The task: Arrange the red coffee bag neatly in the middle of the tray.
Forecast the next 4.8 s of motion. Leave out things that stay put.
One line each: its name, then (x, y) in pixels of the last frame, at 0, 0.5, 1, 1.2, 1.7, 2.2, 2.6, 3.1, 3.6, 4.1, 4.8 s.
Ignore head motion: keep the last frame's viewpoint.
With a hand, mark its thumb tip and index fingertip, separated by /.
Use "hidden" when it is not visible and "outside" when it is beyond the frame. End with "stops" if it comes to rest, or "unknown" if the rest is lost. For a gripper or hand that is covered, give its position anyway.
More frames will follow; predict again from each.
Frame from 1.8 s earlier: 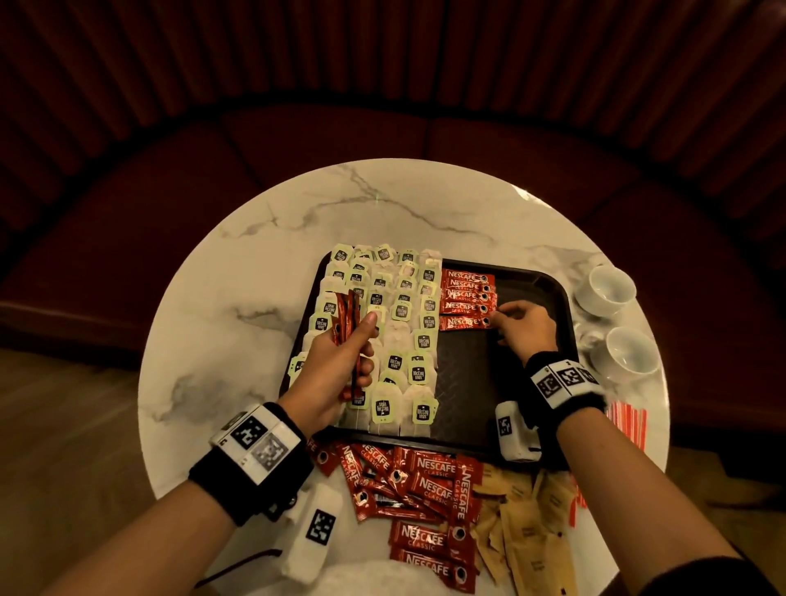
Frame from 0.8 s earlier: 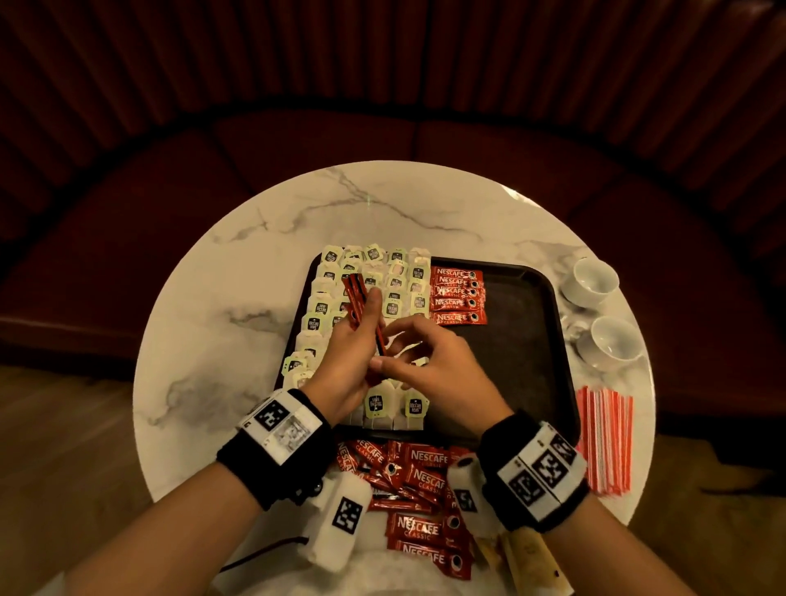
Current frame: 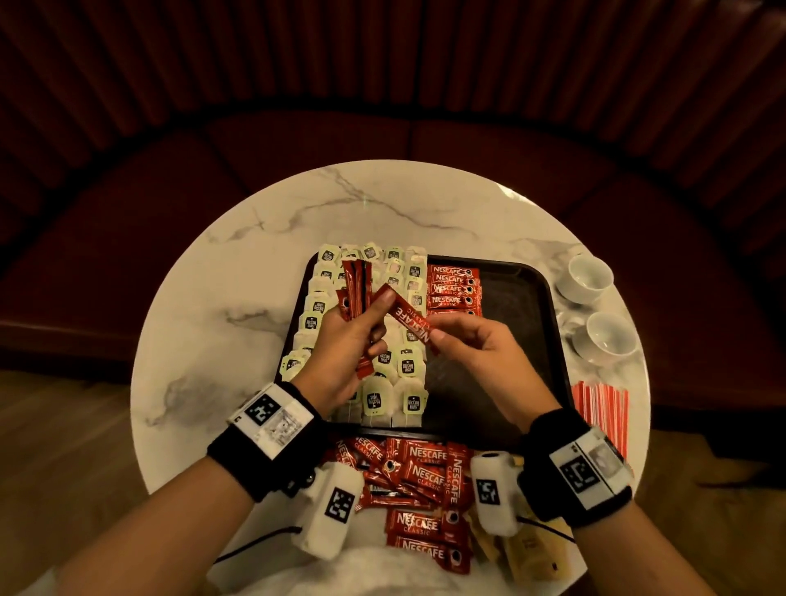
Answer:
first bunch of red Nescafe sachets: (357, 307) (395, 319) (381, 322) (381, 329) (374, 333) (377, 334) (386, 346) (373, 331) (382, 317) (392, 320) (373, 327)
red Nescafe sachet: (408, 317) (446, 306) (462, 333) (469, 339) (452, 330) stops
red Nescafe sachet: hidden hidden hidden hidden hidden hidden (402, 332) (422, 322) (422, 315) (448, 341) (486, 326)
left hand: (392, 295)/(387, 303) (428, 331)/(423, 329) (407, 331)/(402, 338) (407, 334)/(401, 347) (398, 336)/(391, 352) (400, 338)/(392, 354) (388, 303)/(416, 348) (375, 293)/(389, 331) (414, 318)/(411, 314) (424, 324)/(420, 329) (397, 325)/(401, 333)
right hand: (433, 334)/(422, 321) (439, 336)/(437, 330) (497, 332)/(495, 326) (496, 337)/(495, 329) (454, 334)/(449, 312) (446, 330)/(444, 309) (422, 300)/(409, 303) (457, 312)/(458, 293) (451, 344)/(448, 320) (445, 335)/(437, 316) (502, 336)/(492, 324)

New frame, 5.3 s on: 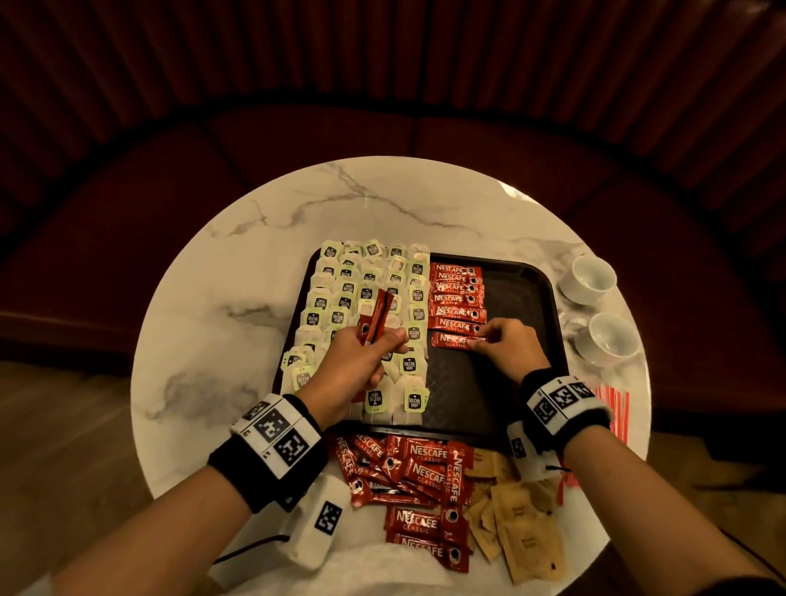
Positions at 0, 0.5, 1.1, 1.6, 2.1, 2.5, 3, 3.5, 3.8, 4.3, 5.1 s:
first bunch of red Nescafe sachets: (373, 327) (378, 327) (376, 326) (390, 337) (362, 332) (359, 346) hidden hidden hidden hidden hidden
red Nescafe sachet: hidden hidden hidden hidden (443, 335) (457, 356) (455, 353) hidden hidden hidden (455, 368)
red Nescafe sachet: hidden hidden hidden hidden hidden hidden (364, 360) (409, 353) (423, 336) (453, 369) (457, 367)
left hand: (398, 326)/(401, 338) (400, 325)/(406, 343) (398, 322)/(405, 343) (420, 338)/(422, 348) (396, 325)/(398, 325) (383, 320)/(393, 335) (368, 307)/(396, 328) (396, 304)/(428, 305) (435, 353)/(440, 346) (442, 371)/(447, 373) (360, 431)/(361, 445)
right hand: (470, 342)/(478, 339) (470, 330)/(481, 329) (464, 339)/(479, 333) (423, 329)/(415, 330) (481, 337)/(474, 328) (481, 357)/(483, 352) (469, 335)/(479, 333) (424, 365)/(414, 361) (439, 364)/(437, 365) (470, 369)/(466, 361) (474, 368)/(484, 364)

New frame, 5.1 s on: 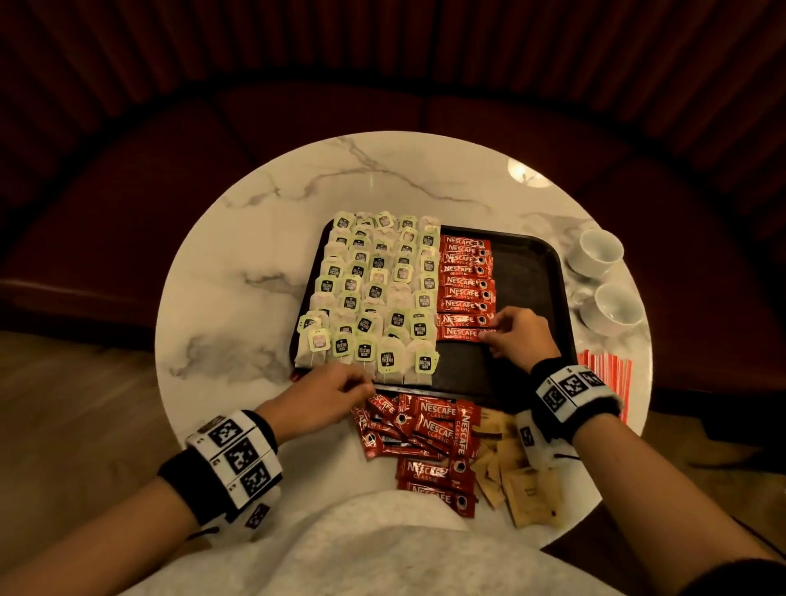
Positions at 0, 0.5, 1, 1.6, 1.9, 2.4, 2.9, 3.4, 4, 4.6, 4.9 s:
second bunch of red Nescafe sachets: (395, 434) (395, 434) (386, 447) (386, 460) (382, 463) (385, 467) (381, 453) (383, 462) (397, 440) (445, 383) (435, 337)
left hand: (374, 387)/(375, 399) (322, 416)/(336, 393) (347, 458)/(371, 410) (340, 455)/(359, 426) (340, 440)/(356, 414) (346, 480)/(372, 449) (331, 447)/(344, 421) (337, 439)/(341, 416) (350, 470)/(371, 437) (378, 395)/(382, 380) (428, 316)/(436, 323)
right hand: (482, 334)/(491, 331) (443, 403)/(435, 386) (411, 434)/(402, 404) (431, 468)/(413, 444) (435, 456)/(425, 435) (438, 518)/(417, 482) (445, 431)/(439, 432) (384, 510)/(387, 462) (428, 440)/(430, 426) (447, 373)/(440, 368) (437, 327)/(432, 312)

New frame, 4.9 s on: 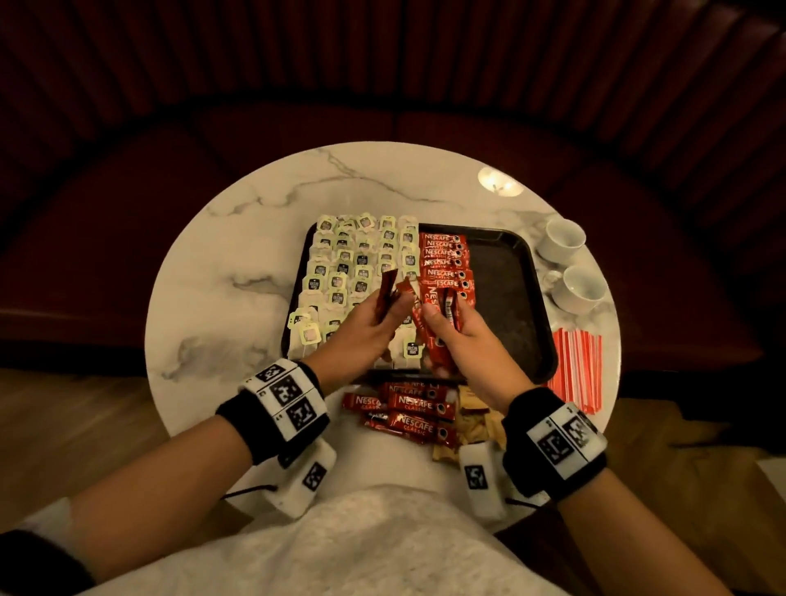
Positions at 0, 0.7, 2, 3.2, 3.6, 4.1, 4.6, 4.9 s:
second bunch of red Nescafe sachets: (421, 313) (398, 295) (380, 323) (381, 311) (384, 303) (391, 317) (373, 297) (375, 300)
red Nescafe sachet: hidden (426, 305) (461, 344) hidden hidden (446, 323) stops
red Nescafe sachet: hidden hidden hidden hidden (411, 324) (422, 299) (435, 311) (433, 313)
left hand: (413, 291)/(421, 300) (408, 271)/(413, 271) (406, 331)/(402, 325) (415, 305)/(404, 298) (415, 295)/(411, 290) (416, 296)/(422, 316) (406, 295)/(404, 295) (406, 298)/(403, 297)
right hand: (422, 302)/(417, 291) (420, 312)/(415, 292) (484, 336)/(477, 333) (409, 339)/(408, 334) (425, 327)/(417, 311) (431, 308)/(430, 300) (458, 316)/(451, 304) (469, 316)/(453, 305)

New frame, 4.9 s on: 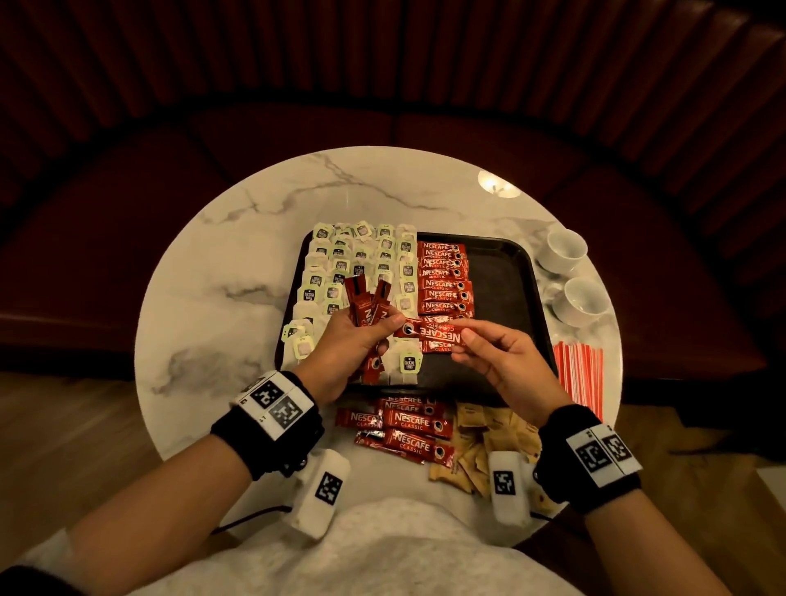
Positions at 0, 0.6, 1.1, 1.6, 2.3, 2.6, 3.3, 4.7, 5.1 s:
second bunch of red Nescafe sachets: (370, 317) (382, 327) (383, 326) (368, 338) (378, 333) (385, 327) (357, 330) (366, 326) (351, 332)
red Nescafe sachet: (430, 331) (452, 326) (443, 338) (459, 364) (444, 360) stops
red Nescafe sachet: hidden hidden hidden hidden hidden (404, 357) (451, 356) hidden (441, 374)
red Nescafe sachet: hidden hidden hidden hidden hidden hidden (381, 360) (406, 351) (461, 366)
left hand: (402, 315)/(399, 314) (419, 325)/(415, 324) (416, 329)/(410, 327) (397, 339)/(395, 339) (403, 317)/(406, 332) (418, 309)/(417, 314) (388, 316)/(390, 329) (401, 314)/(399, 332) (377, 314)/(382, 335)
right hand: (467, 334)/(451, 322) (454, 326)/(441, 323) (467, 348)/(459, 344) (485, 360)/(483, 360) (440, 341)/(436, 348) (406, 364)/(409, 354) (479, 353)/(474, 340) (422, 358)/(416, 349) (487, 360)/(476, 358)

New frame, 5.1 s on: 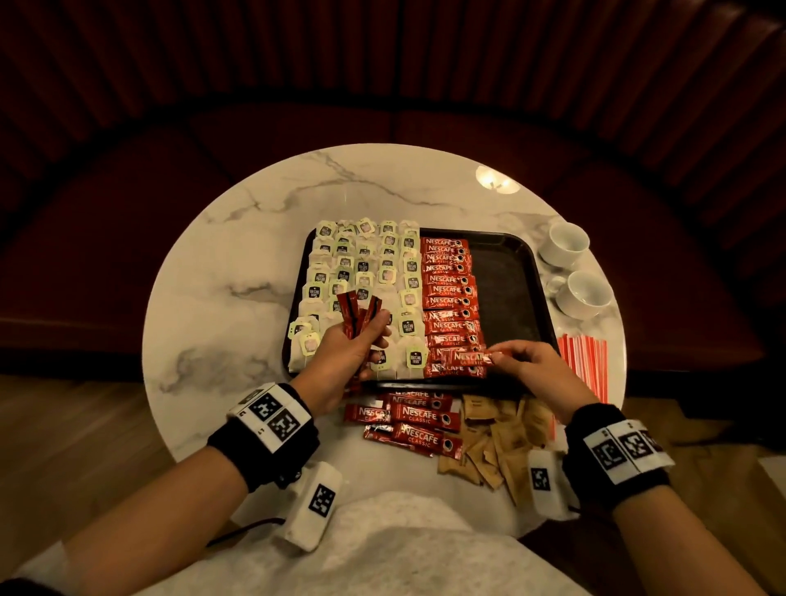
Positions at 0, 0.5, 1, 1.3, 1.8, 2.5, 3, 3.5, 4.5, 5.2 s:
second bunch of red Nescafe sachets: (359, 327) (366, 328) (368, 331) (370, 334) (378, 329) (389, 322) (374, 314) (410, 328) (367, 301) (352, 309)
red Nescafe sachet: (468, 359) (455, 372) (450, 374) (448, 374) (450, 374) stops
red Nescafe sachet: hidden hidden hidden hidden hidden (403, 351) (413, 325) (426, 344) (455, 258) (443, 240)
left hand: (384, 309)/(389, 330) (390, 312)/(396, 335) (392, 314)/(397, 337) (398, 326)/(400, 348) (429, 411)/(446, 373) (400, 297)/(421, 327) (403, 292)/(404, 313) (430, 313)/(439, 331) (392, 279)/(393, 286) (375, 287)/(379, 295)
right hand: (494, 353)/(482, 351) (472, 367)/(471, 370) (457, 367)/(451, 361) (446, 376)/(441, 363) (458, 371)/(447, 362) (437, 347)/(422, 361) (438, 337)/(434, 336) (427, 319)/(421, 309) (478, 263)/(472, 254) (460, 231)/(468, 230)

